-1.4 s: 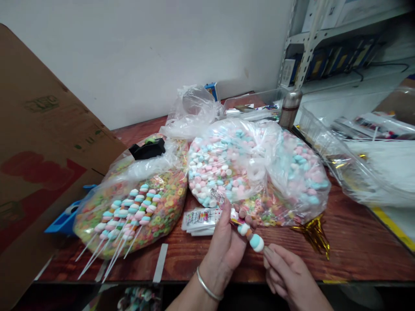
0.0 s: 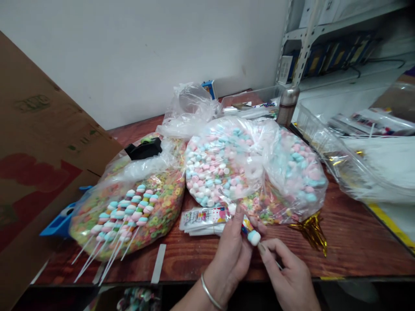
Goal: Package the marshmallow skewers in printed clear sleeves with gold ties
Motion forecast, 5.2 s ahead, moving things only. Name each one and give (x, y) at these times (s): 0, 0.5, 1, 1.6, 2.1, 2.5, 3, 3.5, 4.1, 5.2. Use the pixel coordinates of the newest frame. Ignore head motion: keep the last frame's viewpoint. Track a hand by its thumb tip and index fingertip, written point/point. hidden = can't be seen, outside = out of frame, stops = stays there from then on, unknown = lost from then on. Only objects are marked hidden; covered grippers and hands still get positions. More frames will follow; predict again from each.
blue and white marshmallow skewer: (241, 222) (237, 218) (235, 219) (236, 217) (240, 209) (248, 203) (251, 208) (240, 205) (247, 211) (249, 205)
printed clear sleeve: (233, 213) (232, 212) (232, 215) (235, 216) (242, 211) (250, 208) (252, 211) (241, 207) (248, 213) (247, 205)
left hand: (240, 206)/(248, 216) (230, 198)/(235, 202) (229, 199)/(232, 200) (231, 199)/(238, 209) (248, 213)/(257, 218) (258, 223)/(268, 221) (263, 229)/(266, 233) (254, 225)/(251, 223) (251, 223)/(250, 225) (231, 212)/(237, 215)
right hand: (262, 250)/(260, 257) (265, 256)/(257, 243) (259, 243)/(255, 258) (256, 247)/(253, 259) (258, 240)/(248, 233) (263, 231)/(258, 236) (263, 234)/(261, 245) (300, 238)/(293, 241) (297, 214)/(293, 217) (299, 231)/(290, 220)

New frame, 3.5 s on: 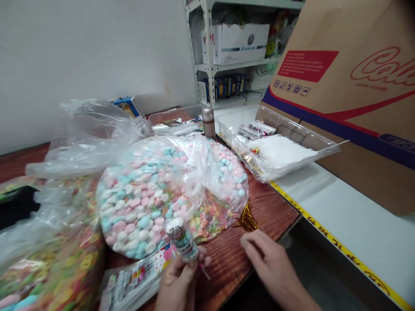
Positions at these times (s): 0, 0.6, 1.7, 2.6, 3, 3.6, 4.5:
blue and white marshmallow skewer: (183, 241) (195, 241) (194, 234) (191, 235) (209, 230) (202, 225) (202, 222)
printed clear sleeve: (184, 244) (196, 244) (192, 236) (189, 237) (208, 233) (201, 228) (202, 226)
gold twist tie: hidden hidden (229, 235) (218, 234) (204, 252) (198, 247) (201, 247)
left hand: (200, 259)/(200, 255) (200, 255)/(202, 256) (175, 255)/(184, 255) (172, 260)/(181, 251) (190, 258)/(195, 241) (196, 244)/(198, 243) (199, 244)/(204, 238)
right hand: (242, 243)/(239, 249) (237, 218)/(236, 223) (241, 235)/(233, 228) (223, 238)/(222, 242) (205, 254)/(207, 264) (201, 254)/(200, 242) (204, 247)/(206, 259)

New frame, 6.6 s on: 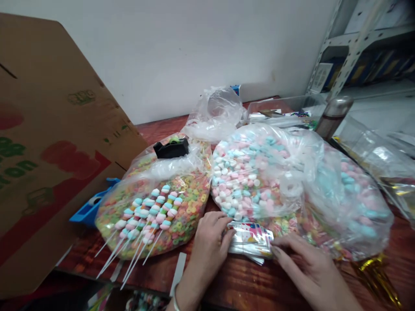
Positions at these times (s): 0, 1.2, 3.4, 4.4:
printed clear sleeve: (251, 234) (266, 235) (186, 259) (113, 276)
left hand: (231, 231)/(234, 221) (266, 240)/(275, 235) (192, 251)/(195, 257) (112, 268)/(107, 279)
right hand: (277, 258)/(273, 258) (311, 270)/(311, 257) unknown

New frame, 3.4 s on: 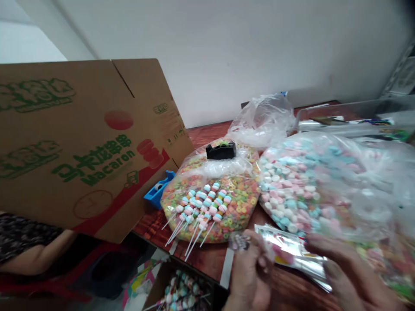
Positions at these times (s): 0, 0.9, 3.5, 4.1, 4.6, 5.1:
printed clear sleeve: (250, 244) (186, 241) (344, 244) (351, 230) (355, 239) (370, 248)
left hand: (259, 238)/(256, 247) (186, 235)/(182, 243) (348, 225)/(343, 228) (357, 229)/(362, 227) (373, 232)/(358, 233) (379, 238)/(381, 246)

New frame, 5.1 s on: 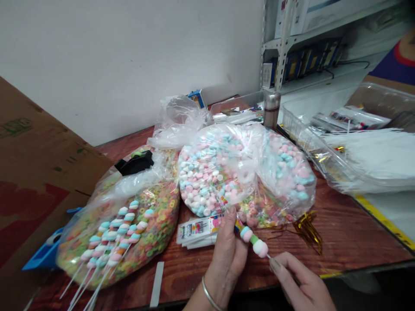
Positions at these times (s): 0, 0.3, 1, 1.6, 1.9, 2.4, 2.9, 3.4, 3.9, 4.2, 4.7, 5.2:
printed clear sleeve: (232, 218) (240, 218) (233, 215) (234, 214) (234, 211) (243, 212) (240, 215) (243, 209) (248, 213) (248, 231) (230, 223) (238, 213)
pink, blue and green marshmallow skewer: hidden (248, 229) (243, 228) (244, 226) (243, 224) (244, 215) (240, 216) (240, 206) (245, 209) (246, 227) (229, 221) (239, 210)
left hand: (235, 207)/(239, 212) (239, 212)/(251, 220) (232, 204)/(234, 207) (233, 207)/(243, 211) (234, 206)/(243, 208) (248, 214)/(260, 220) (240, 202)/(243, 204) (258, 219)/(267, 219) (264, 230)/(268, 226) (265, 249)/(272, 248) (236, 233)/(237, 239) (233, 226)/(233, 230)

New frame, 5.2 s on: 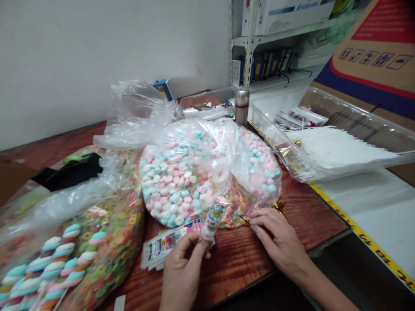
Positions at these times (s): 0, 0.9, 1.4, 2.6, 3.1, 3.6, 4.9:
printed clear sleeve: (213, 220) (242, 212) (236, 209) (247, 225) outside hidden hidden
pink, blue and green marshmallow skewer: (215, 217) (244, 210) (236, 206) (247, 220) outside hidden hidden
gold twist tie: (246, 220) (232, 230) (234, 230) (252, 250) hidden hidden hidden
left hand: (208, 238)/(208, 241) (228, 233)/(234, 226) (232, 225)/(236, 225) (232, 250)/(250, 237) outside (158, 307)/(161, 283) (197, 274)/(183, 235)
right hand: (257, 225)/(251, 226) (237, 234)/(237, 244) (237, 230)/(237, 231) (255, 258)/(257, 267) (203, 270)/(197, 265) (193, 234)/(193, 241) (193, 249)/(188, 236)

